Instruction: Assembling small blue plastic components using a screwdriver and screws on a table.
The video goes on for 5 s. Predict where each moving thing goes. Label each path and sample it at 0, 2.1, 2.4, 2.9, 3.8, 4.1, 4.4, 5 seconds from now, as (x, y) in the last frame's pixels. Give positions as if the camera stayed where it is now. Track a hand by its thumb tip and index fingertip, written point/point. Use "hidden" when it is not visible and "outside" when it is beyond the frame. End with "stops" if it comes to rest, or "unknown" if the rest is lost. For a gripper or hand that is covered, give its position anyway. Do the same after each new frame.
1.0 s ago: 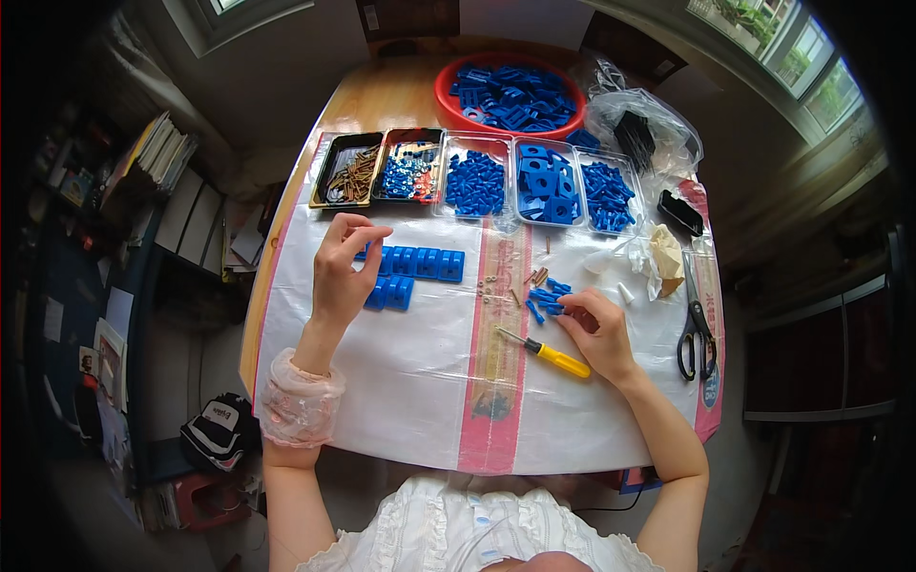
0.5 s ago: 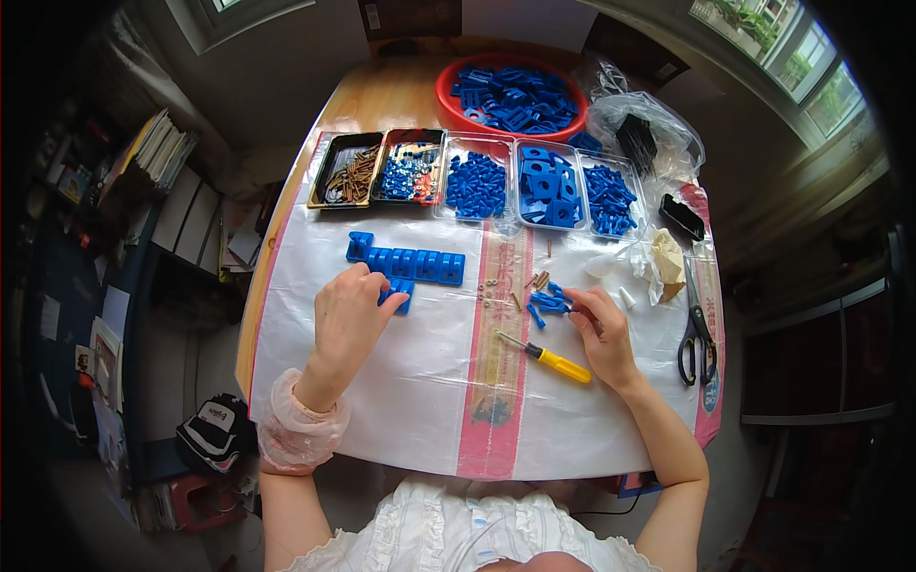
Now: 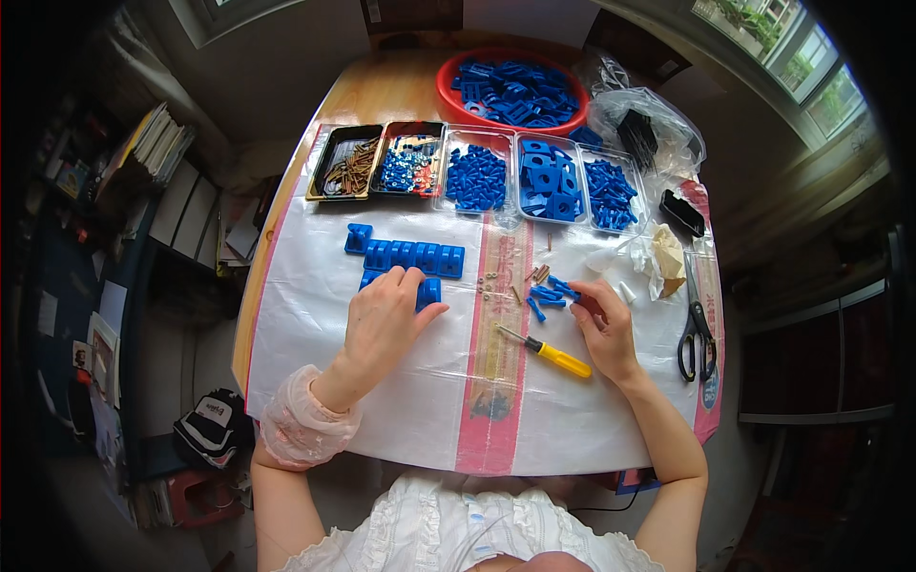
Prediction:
blue plastic bracket base: (428, 293) (474, 330) (473, 331) (472, 333) stops
small blue plastic lever: hidden (491, 306) (480, 322) (472, 323) (469, 325) stops
left hand: (437, 307)/(418, 284) (471, 347)/(469, 321) stops
right hand: (574, 309)/(571, 285) (491, 315)/(492, 308) (490, 323)/(494, 314) (484, 326)/(486, 316) (477, 332)/(481, 323) (477, 331)/(480, 322) (481, 332)/(481, 323) (478, 336)/(472, 320)

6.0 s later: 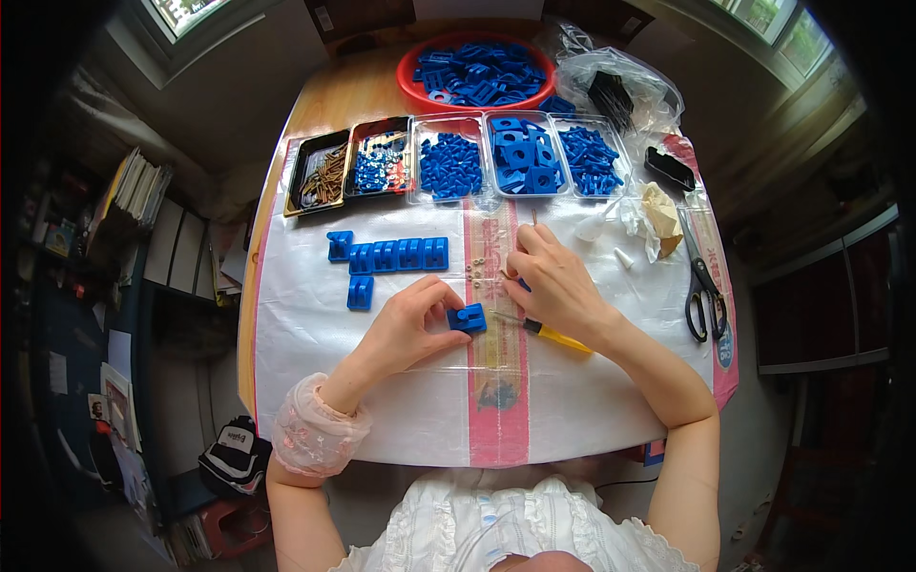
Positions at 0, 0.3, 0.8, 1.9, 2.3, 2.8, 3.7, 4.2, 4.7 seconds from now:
blue plastic bracket base: (468, 319) (468, 319) (463, 301) (463, 298) (465, 299) (465, 300) (471, 334) (479, 317) (478, 318)
small blue plastic lever: (461, 315) (461, 314) (447, 294) (440, 295) (445, 309) (443, 307) (460, 308) (470, 309) (474, 314)
thin copper pin: (505, 276) (499, 282) (502, 262) (486, 281) (486, 281) (486, 279) hidden hidden hidden
left hand: (465, 341)/(458, 314) (465, 340)/(459, 312) (459, 320)/(451, 294) (461, 312)/(457, 290) (464, 312)/(460, 292) (463, 316)/(462, 290) (476, 346)/(479, 315) (479, 330)/(478, 303) (478, 332)/(477, 304)
right hand: (515, 277)/(523, 275) (512, 281)/(518, 280) (508, 266)/(521, 268) (494, 291)/(503, 286) (483, 315)/(488, 307) (497, 284)/(496, 277) (470, 345)/(472, 330) (482, 304)/(485, 299) (476, 298)/(486, 301)

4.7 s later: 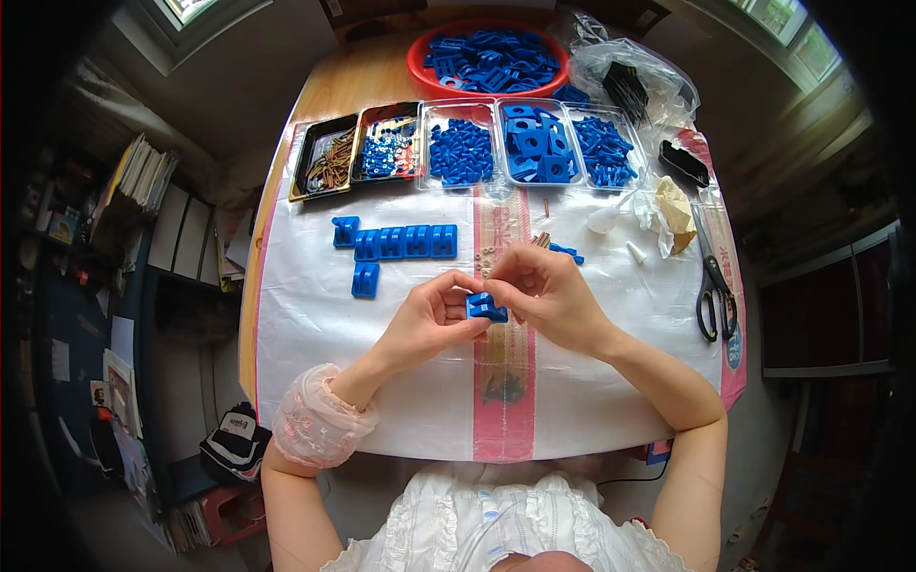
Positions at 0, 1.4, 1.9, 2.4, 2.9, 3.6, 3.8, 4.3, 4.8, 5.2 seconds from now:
blue plastic bracket base: (487, 309) (472, 312) (472, 322) (469, 330) (475, 322) (479, 318) (477, 319) (477, 326) stops
small blue plastic lever: (482, 305) hidden (469, 306) (464, 313) (468, 312) (471, 309) (471, 310) (470, 320) (470, 321) (475, 328)
thin copper pin: hidden hidden hidden hidden (482, 268) (514, 323) (492, 332) (489, 330) (488, 330) hidden
left hand: (486, 323)/(485, 294) (463, 317)/(455, 306) (466, 319)/(469, 303) (465, 323)/(471, 310) (468, 322)/(474, 311) (473, 321)/(476, 307) (469, 323)/(474, 310) (468, 327)/(476, 318) (465, 328)/(476, 318) (471, 334)/(477, 324)
right hand: (486, 288)/(496, 291) (486, 318)/(479, 305) (483, 312)/(477, 300) (476, 320)/(475, 310) (494, 290)/(491, 272) (523, 336)/(517, 317) (501, 345)/(504, 331) stops

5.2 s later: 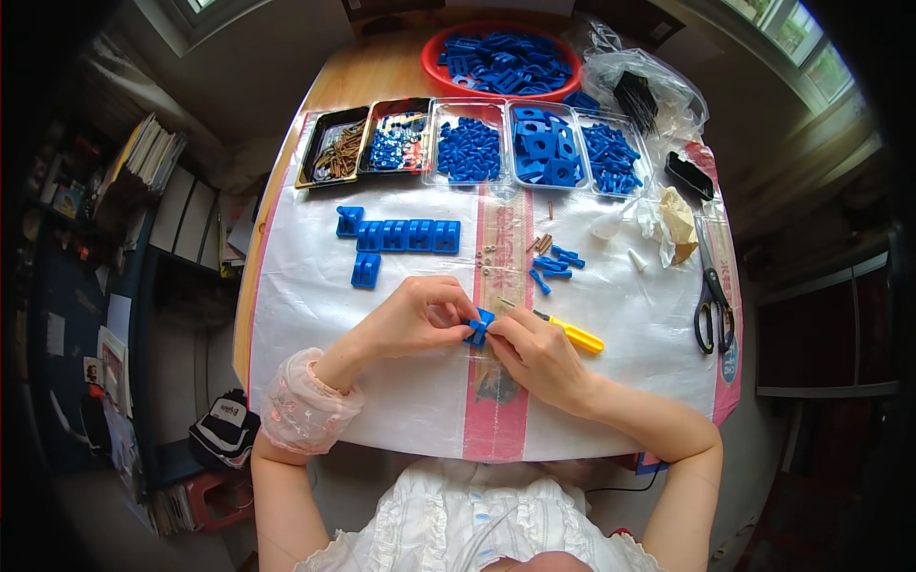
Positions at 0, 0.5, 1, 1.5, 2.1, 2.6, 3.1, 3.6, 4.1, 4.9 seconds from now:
small blue plastic lever: (472, 325) (474, 323) (472, 327) (473, 326) (476, 323) (477, 321) (479, 318) (481, 311) stops
left hand: (468, 331)/(475, 321) (470, 332)/(471, 323) (465, 333)/(471, 326) (469, 337)/(473, 324) (467, 328)/(471, 319) (466, 326)/(473, 317) (470, 327)/(475, 317) (476, 325)/(477, 315) (477, 321)/(470, 315) (479, 316)/(475, 313)

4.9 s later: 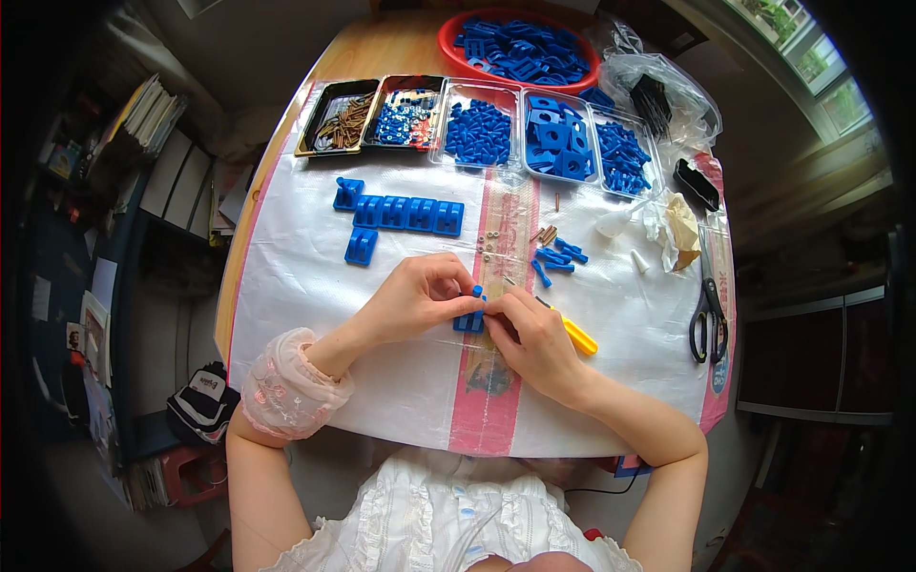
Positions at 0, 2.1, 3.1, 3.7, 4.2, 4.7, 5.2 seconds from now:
blue plastic bracket base: (469, 317) (471, 320) (478, 320) (480, 319) (483, 312) stops
left hand: (475, 303)/(471, 300) (468, 311)/(476, 302) (472, 310)/(481, 299) (478, 299)/(479, 304) (484, 296)/(494, 292) (479, 291)/(496, 290) (472, 283)/(492, 290)
right hand: (491, 322)/(494, 314) (492, 323)/(495, 316) (495, 329)/(497, 316) (496, 310)/(504, 311) (501, 316)/(505, 310) (499, 333)/(503, 324) (497, 343)/(504, 338)

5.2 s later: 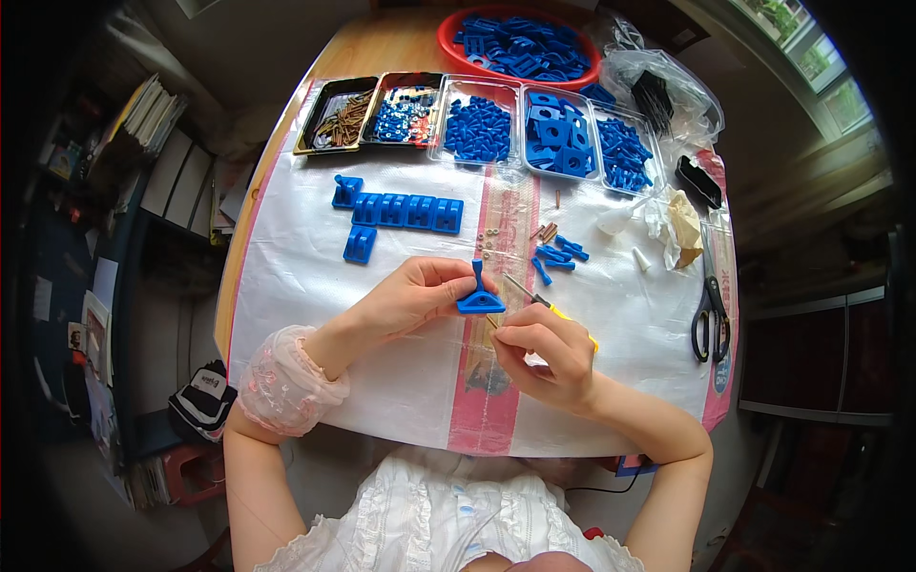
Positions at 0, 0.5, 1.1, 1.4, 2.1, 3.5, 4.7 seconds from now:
thin copper pin: (491, 322) (493, 319) (490, 319) (488, 318) (485, 324) (487, 319) (498, 300)
left hand: (471, 281)/(491, 288) (471, 283)/(492, 292) (473, 287)/(492, 296) (470, 288)/(490, 290) (477, 297)/(489, 301) (470, 288)/(485, 295) (483, 295)/(489, 285)
right hand: (495, 342)/(502, 336) (494, 339)/(503, 334) (493, 341)/(499, 335) (493, 342)/(499, 335) (488, 345)/(494, 337) (494, 338)/(496, 335) (495, 314)/(510, 311)

